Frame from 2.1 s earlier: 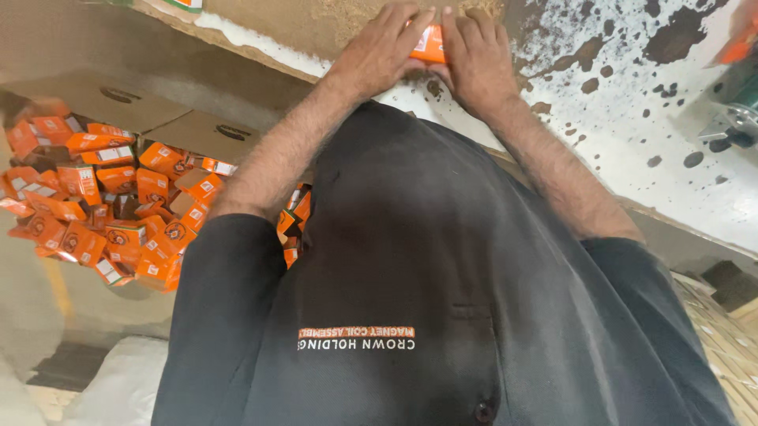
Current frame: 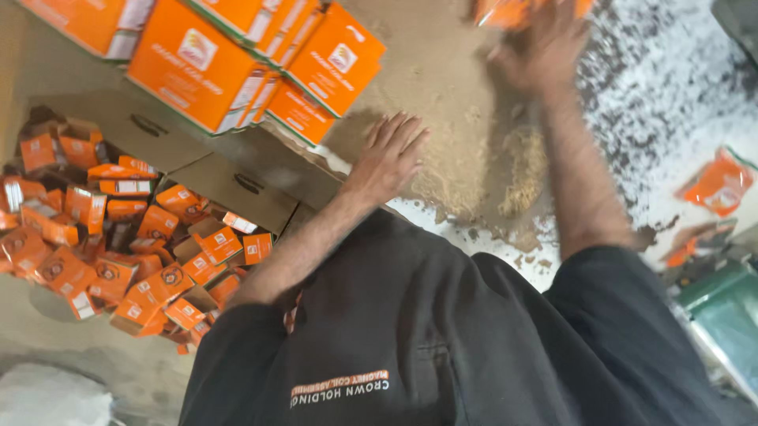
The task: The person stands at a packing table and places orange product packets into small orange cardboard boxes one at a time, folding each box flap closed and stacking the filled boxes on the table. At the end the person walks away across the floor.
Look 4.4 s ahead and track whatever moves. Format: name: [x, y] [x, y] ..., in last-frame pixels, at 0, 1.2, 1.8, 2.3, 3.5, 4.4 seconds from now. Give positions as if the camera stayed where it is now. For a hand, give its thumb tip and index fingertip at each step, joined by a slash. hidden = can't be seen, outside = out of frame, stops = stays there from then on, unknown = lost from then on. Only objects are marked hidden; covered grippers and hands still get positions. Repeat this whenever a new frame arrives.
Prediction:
small orange cardboard box: [521, 9] [450, 211] [516, 197] [508, 207] [495, 204] [485, 200]
orange plastic product packet: [699, 244] [675, 234] [523, 196] [506, 199] [489, 199] hidden
left hand: [418, 163]/[427, 120] [436, 201]/[426, 156] [485, 195]/[501, 167] [486, 205]/[502, 186] [462, 200]/[475, 186] [464, 203]/[485, 176]
right hand: [471, 73]/[520, 5] [694, 233]/[700, 216] [550, 201]/[544, 188] [519, 204]/[518, 192] [507, 199]/[511, 174] [478, 205]/[503, 181]

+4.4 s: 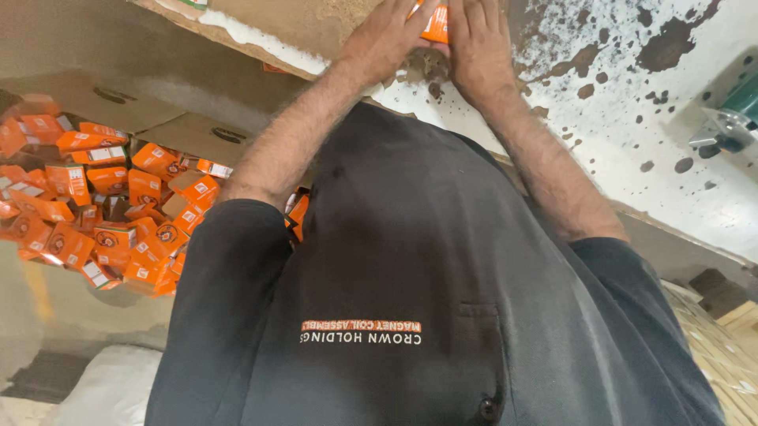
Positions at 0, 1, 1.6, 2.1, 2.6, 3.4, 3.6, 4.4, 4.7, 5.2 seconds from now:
small orange cardboard box: [434, 22] [440, 13] outside outside stops
small orange cardboard box: hidden hidden hidden outside [328, 82] outside outside outside stops
orange plastic product packet: outside outside outside outside outside [588, 28] [523, 29] outside [447, 3] [444, 9]
left hand: [419, 49]/outside [423, 50]/[444, 18] [237, 25]/outside [307, 26]/outside [307, 80]/[281, 27] [397, 15]/outside [398, 23]/outside [417, 21]/outside [423, 28]/outside [426, 28]/outside

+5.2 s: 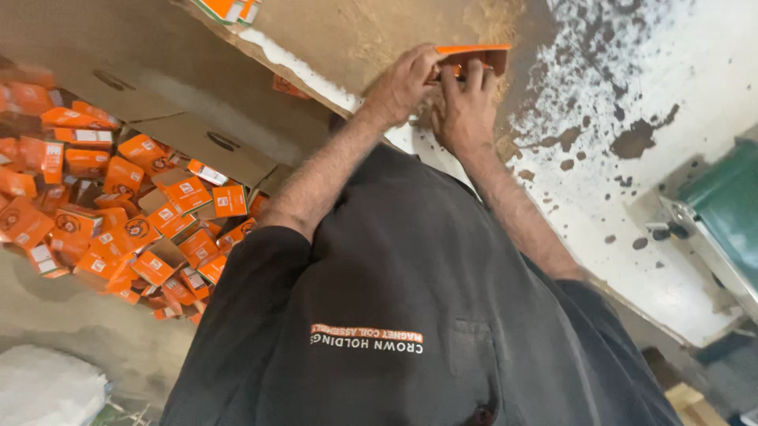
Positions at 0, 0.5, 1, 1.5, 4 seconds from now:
small orange cardboard box: [470, 63] [461, 74] [441, 81] [425, 71] hidden
left hand: [441, 84]/[445, 47] [424, 98]/[424, 62] [404, 81]/[414, 57] [414, 90]/[436, 47] [300, 227]/[292, 216]
right hand: [437, 106]/[446, 61] [494, 91]/[504, 56] [451, 115]/[446, 72] [427, 95]/[447, 50] outside

